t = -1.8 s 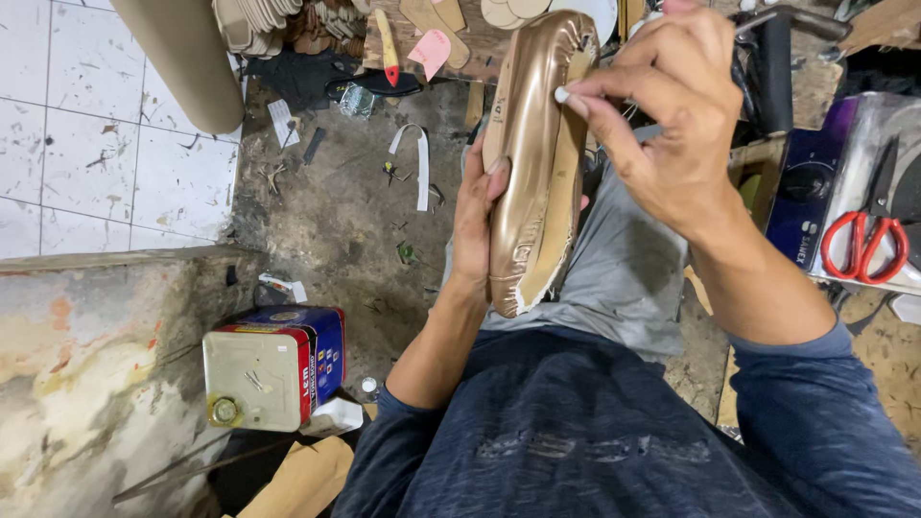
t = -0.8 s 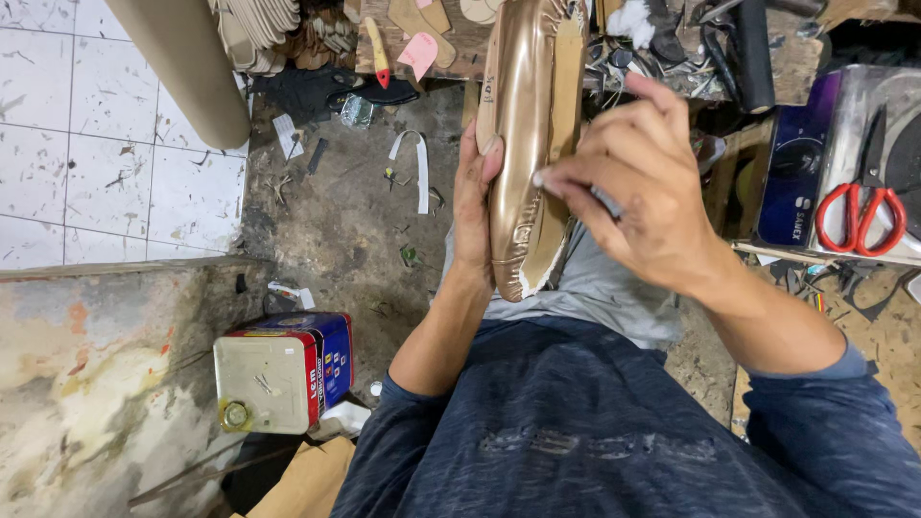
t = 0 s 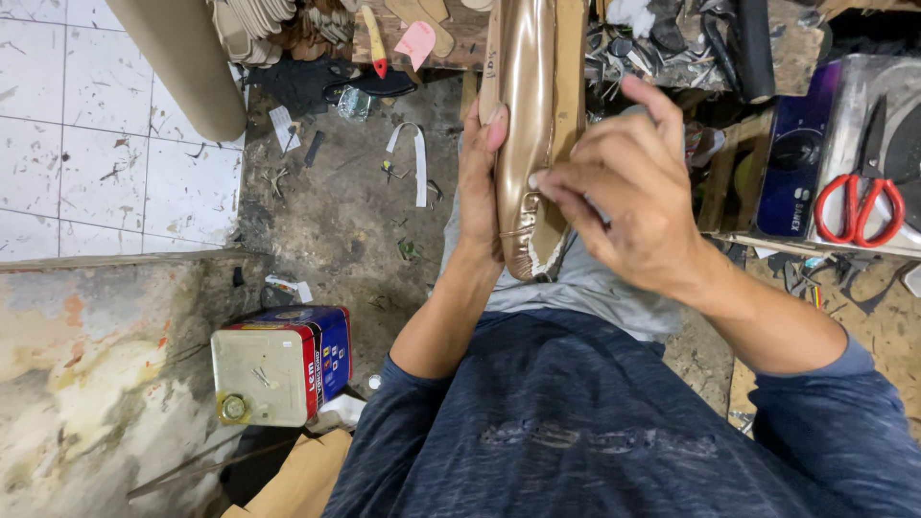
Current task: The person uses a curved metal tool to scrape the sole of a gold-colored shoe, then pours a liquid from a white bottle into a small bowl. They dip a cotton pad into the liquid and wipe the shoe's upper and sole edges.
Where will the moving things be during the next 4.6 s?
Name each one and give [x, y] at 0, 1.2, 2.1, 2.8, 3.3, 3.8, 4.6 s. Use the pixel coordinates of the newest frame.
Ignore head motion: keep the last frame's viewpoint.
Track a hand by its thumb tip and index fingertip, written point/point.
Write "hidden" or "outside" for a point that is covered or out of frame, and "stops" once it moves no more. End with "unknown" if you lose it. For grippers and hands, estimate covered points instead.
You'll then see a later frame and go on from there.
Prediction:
gold shoe on a last: [535, 124] [492, 145] [541, 89] [549, 96] [548, 95] [548, 95] [557, 101]
small white cotton wad: [534, 181] hidden [536, 145] [542, 188] [541, 189] [539, 210] [535, 219]
left hand: [496, 115]/[507, 83] [446, 154]/[465, 111] [508, 114]/[501, 43] [520, 107]/[515, 47] [518, 104]/[513, 50] [516, 101]/[517, 53] [521, 111]/[522, 54]
right hand: [533, 203]/[537, 193] [588, 12]/[587, 10] [552, 144]/[560, 135] [556, 194]/[562, 177] [560, 207]/[568, 189] [548, 223]/[555, 206] [547, 225]/[558, 210]

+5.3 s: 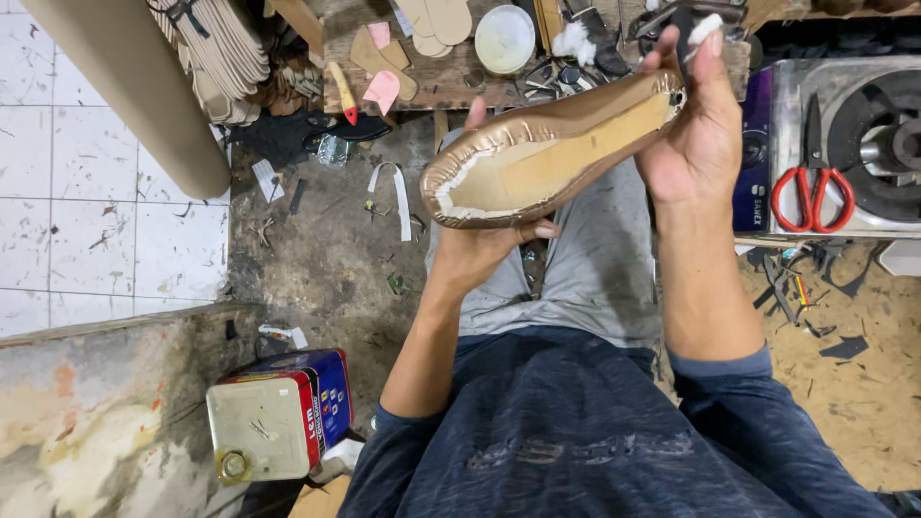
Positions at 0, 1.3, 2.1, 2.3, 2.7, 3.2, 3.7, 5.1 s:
gold shoe on a last: [553, 151] [547, 178] [549, 199] [546, 205] [544, 216] [542, 221] [530, 209] [533, 205]
small white cotton wad: [705, 29] [539, 166] [541, 160] [538, 175] [534, 171] [529, 189] [518, 189] [532, 166]
left hand: [553, 236]/[466, 112] [578, 247]/[521, 129] [570, 257]/[534, 146] [563, 254]/[531, 144] [541, 242]/[524, 149] [503, 218]/[528, 149] [481, 158]/[519, 159] [504, 149]/[544, 145]
right hand: [716, 48]/[692, 34] [547, 168]/[565, 152] [559, 153]/[564, 153] [563, 159]/[562, 161] [558, 166]/[551, 166] [549, 181]/[553, 173] [533, 192]/[534, 189] [555, 164]/[554, 153]

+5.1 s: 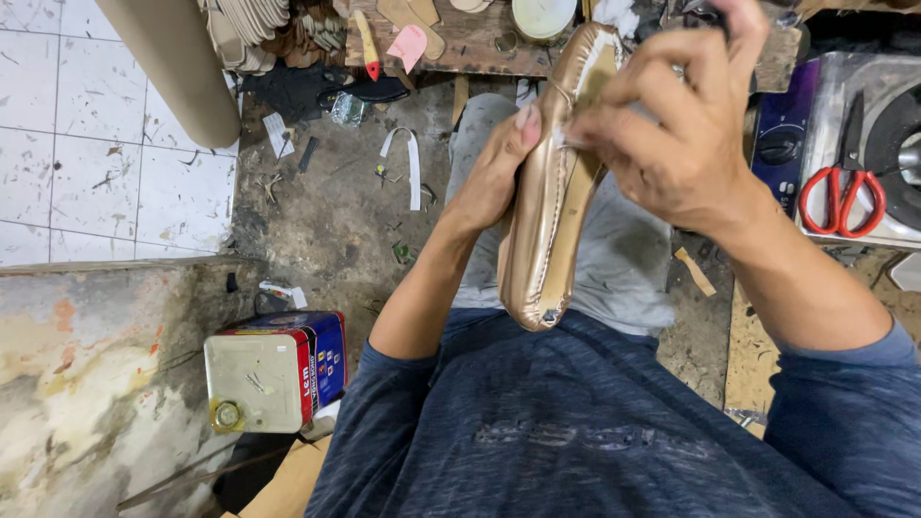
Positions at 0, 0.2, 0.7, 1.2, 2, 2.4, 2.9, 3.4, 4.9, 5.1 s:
gold shoe on a last: [554, 180] [554, 185] [560, 195] [579, 155] [587, 142] [584, 144] [583, 156] [581, 184] [538, 159] [543, 173]
small white cotton wad: [561, 137] [559, 136] [593, 84] [630, 95] [620, 129] [607, 150] [598, 156] [590, 141] [546, 133] [571, 126]
left hand: [533, 117]/[572, 119] [534, 136]/[571, 108] [535, 167]/[570, 105] [584, 204]/[561, 82] [602, 224]/[576, 91] [600, 218]/[573, 94] [586, 237]/[569, 102] [554, 248]/[563, 122] [485, 100]/[543, 96] [500, 116]/[540, 104]
right hand: [586, 137]/[586, 125] [584, 129]/[604, 118] [634, 97]/[637, 84] [635, 104]/[660, 86] [618, 135]/[639, 117] [615, 146]/[633, 137] [617, 149]/[631, 136] [609, 146]/[620, 133] [575, 147]/[573, 133] [588, 109]/[595, 98]

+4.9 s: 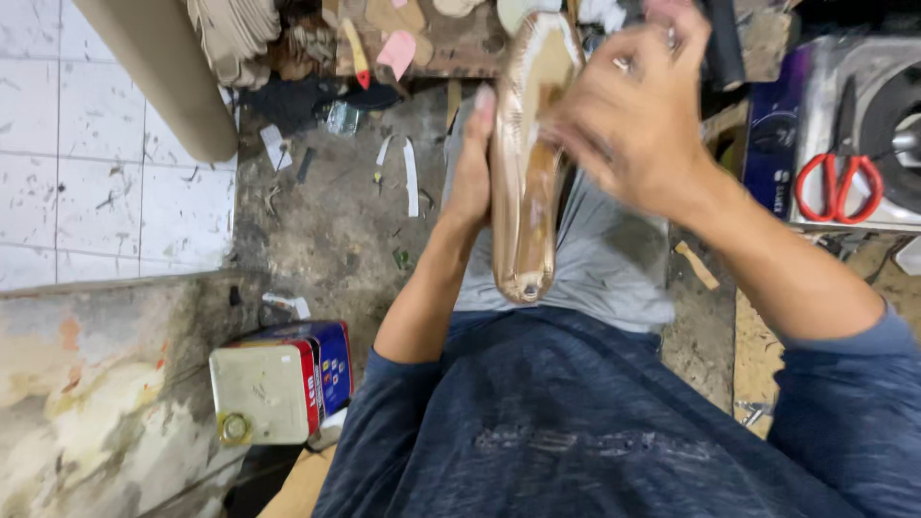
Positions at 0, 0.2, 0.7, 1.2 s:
gold shoe on a last: [531, 158] [537, 172] [521, 157] [497, 184]
small white cotton wad: [535, 131] [559, 123] [628, 102] [759, 54]
left hand: [475, 102]/[533, 96] [491, 117]/[531, 103] [459, 115]/[517, 95] [443, 128]/[527, 111]
right hand: [565, 144]/[562, 130] [576, 105]/[582, 94] [640, 116]/[659, 109] [762, 59]/[770, 49]

